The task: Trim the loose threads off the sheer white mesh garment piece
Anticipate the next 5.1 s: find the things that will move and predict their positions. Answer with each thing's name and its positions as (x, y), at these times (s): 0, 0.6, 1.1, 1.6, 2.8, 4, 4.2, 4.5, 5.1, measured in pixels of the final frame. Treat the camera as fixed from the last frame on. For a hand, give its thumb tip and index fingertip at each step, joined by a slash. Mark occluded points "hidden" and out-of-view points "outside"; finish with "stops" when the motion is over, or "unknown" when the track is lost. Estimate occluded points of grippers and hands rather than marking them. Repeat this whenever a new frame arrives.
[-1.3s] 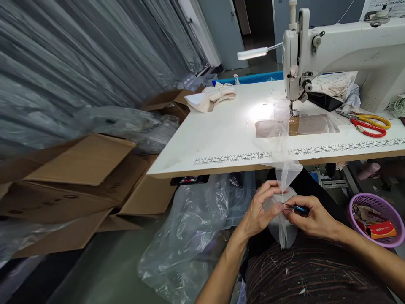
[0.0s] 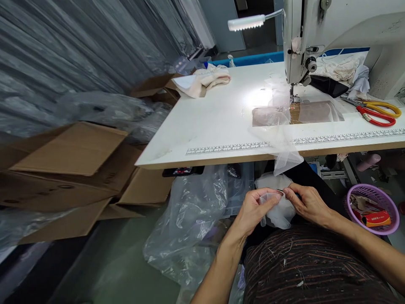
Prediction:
blue-handled thread snips: (287, 193) (302, 186) (302, 189) (316, 178) (296, 205) (292, 197) (298, 197) (304, 186) (303, 182)
sheer white mesh piece: (277, 210) (280, 195) (283, 197) (283, 198) hidden hidden hidden hidden hidden
sheer white mesh piece: (285, 155) (285, 155) (285, 155) (286, 158) (279, 222) (278, 222) (281, 217) (281, 198) (279, 194)
left hand: (284, 195)/(282, 197) (271, 187)/(270, 178) (284, 200)/(283, 184) (280, 170)/(278, 174) (282, 201)/(280, 200) (283, 198)/(283, 202) (286, 197)/(285, 194) (272, 178)/(269, 170) (264, 180)/(265, 177)
right hand: (281, 190)/(287, 202) (291, 189)/(297, 196) (294, 188)/(296, 191) (304, 175)/(301, 179) (283, 204)/(284, 216) (279, 204)/(284, 203) (286, 201)/(288, 202) (296, 187)/(297, 190) (292, 184)/(293, 189)

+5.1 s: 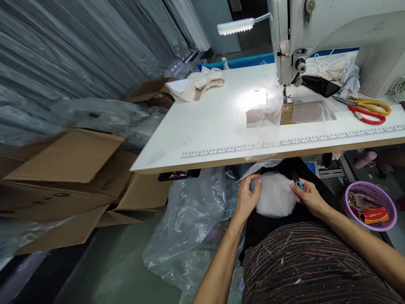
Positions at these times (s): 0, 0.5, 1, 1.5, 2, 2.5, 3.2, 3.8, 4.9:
blue-handled thread snips: (298, 182) (293, 183) (294, 164) (304, 186) (290, 175) (279, 179) (292, 188) (294, 193) (287, 197)
sheer white mesh piece: (259, 165) (259, 165) (269, 164) (275, 207) (273, 203) (271, 211) (274, 214) (273, 211) (277, 211)
left hand: (261, 181)/(261, 178) (282, 200)/(278, 186) (271, 163)/(267, 167) (273, 184)/(264, 178) (275, 183)/(274, 182) (272, 186)/(272, 189) (265, 183)/(262, 186) (279, 200)/(278, 190) (282, 199)/(275, 202)
right hand: (287, 184)/(289, 189) (285, 184)/(289, 187) (278, 166)/(287, 167) (297, 173)/(293, 191) (290, 170)/(288, 187) (275, 175)/(279, 190) (290, 171)/(286, 192) (277, 199)/(278, 202) (291, 190)/(285, 211)

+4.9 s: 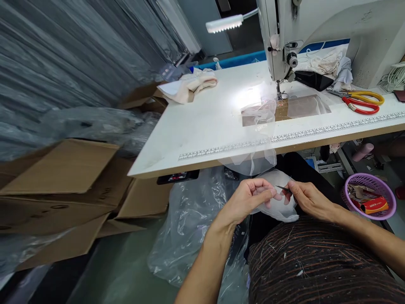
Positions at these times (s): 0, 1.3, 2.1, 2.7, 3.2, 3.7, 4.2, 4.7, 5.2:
blue-handled thread snips: (286, 190) (286, 183) (294, 177) (303, 179) (301, 186) (295, 167) (286, 164) (294, 204) (285, 186)
sheer white mesh piece: (277, 204) (280, 201) (285, 196) (277, 198) (279, 191) (278, 193) (277, 195) hidden hidden
sheer white mesh piece: (251, 158) (251, 158) (251, 158) (251, 158) (251, 158) (251, 158) (253, 161) (273, 212) (277, 212)
left hand: (281, 192)/(274, 196) (282, 193)/(278, 197) (285, 191)/(279, 181) (270, 196)/(268, 186) (274, 183)/(272, 171) (291, 198)/(289, 176) (251, 186)/(251, 183) (272, 187)/(279, 180) (279, 189)/(283, 191)
right hand: (289, 182)/(285, 205) (283, 184)/(284, 193) (282, 183)/(284, 188) (292, 183)/(299, 191) (292, 187)/(297, 191) (281, 165)/(282, 165) (269, 169)/(275, 174) (286, 213)/(291, 217) (285, 178)/(287, 196)

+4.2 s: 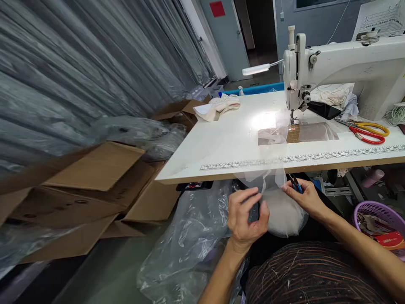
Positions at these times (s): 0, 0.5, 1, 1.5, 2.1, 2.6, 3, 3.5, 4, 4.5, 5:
blue-handled thread snips: (296, 184) (302, 225) (294, 206) (290, 202) (301, 207) (302, 201) (303, 202) (305, 202) (306, 207) (294, 216) (299, 202)
sheer white mesh piece: (266, 178) (281, 231) (285, 232) (284, 233) (282, 221) (294, 222) (297, 224) (295, 223) (291, 223) (290, 226) (287, 223)
left hand: (263, 202)/(264, 199) (282, 205)/(288, 199) (288, 208)/(291, 210) (286, 206)/(288, 212) (278, 200)/(278, 202) (288, 218)/(290, 202) (292, 210)/(293, 204) (292, 210)/(294, 211) (293, 217)/(290, 221) (293, 218)/(288, 227) (297, 218)/(291, 225)
right hand: (280, 188)/(285, 193) (294, 234)/(298, 238) (294, 197)/(295, 216) (286, 198)/(287, 213) (290, 213)/(288, 210) (293, 205)/(293, 213) (292, 210)/(296, 216) (290, 213)/(294, 211) (291, 211)/(297, 216) (293, 213)/(299, 228) (295, 209)/(293, 214)

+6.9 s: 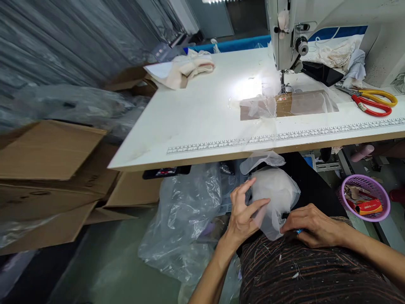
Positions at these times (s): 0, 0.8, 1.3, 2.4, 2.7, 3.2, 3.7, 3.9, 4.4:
blue-handled thread snips: (299, 231) (303, 244) (303, 209) (293, 167) (289, 176) (312, 171) (288, 181) (287, 192) (283, 187)
sheer white mesh piece: (271, 215) (271, 229) (273, 211) (274, 193) (273, 192) (280, 193) hidden hidden hidden
sheer white mesh piece: (261, 160) (261, 160) (261, 160) (261, 160) (261, 160) (274, 158) (264, 225) (261, 221) (268, 208)
left hand: (262, 202)/(269, 199) (258, 187)/(267, 188) (277, 183)/(278, 176) (269, 178)/(273, 175) (264, 175)/(261, 169) (278, 157)/(270, 162) (262, 205)/(259, 190) (263, 203)/(268, 187) (270, 193)/(268, 194)
right hand: (296, 230)/(278, 235) (301, 248)/(280, 257) (290, 213)/(282, 216) (286, 163)/(282, 169) (289, 164)/(285, 170) (314, 158)/(307, 164) (283, 181)/(276, 194) (267, 203)/(272, 202) (283, 181)/(277, 196)

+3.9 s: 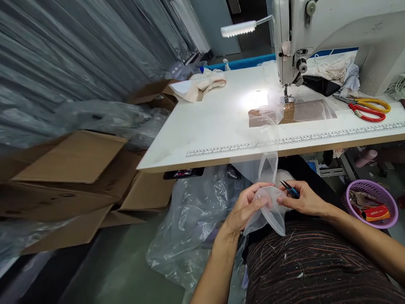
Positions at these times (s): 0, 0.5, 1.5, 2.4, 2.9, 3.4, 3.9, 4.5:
blue-handled thread snips: (291, 190) (287, 185) (279, 182) (287, 186) (305, 182) (292, 182) (290, 211) (275, 188)
sheer white mesh piece: (268, 211) (274, 202) (269, 208) (277, 206) (280, 192) (280, 200) hidden hidden
sheer white mesh piece: (258, 165) (258, 165) (258, 165) (258, 165) (258, 165) (268, 170) (271, 222) (261, 214)
left hand: (270, 199)/(273, 186) (276, 190)/(274, 193) (274, 189)/(273, 192) (278, 187)/(276, 190) (269, 182)/(267, 177) (262, 183)/(265, 176) (266, 188)/(282, 190) (271, 194)/(270, 193)
right hand: (273, 199)/(277, 200) (287, 179)/(282, 195) (276, 177)/(278, 192) (284, 187)/(283, 200) (294, 180)/(295, 179) (277, 182)/(277, 184) (282, 217)/(282, 218) (274, 184)/(273, 199)

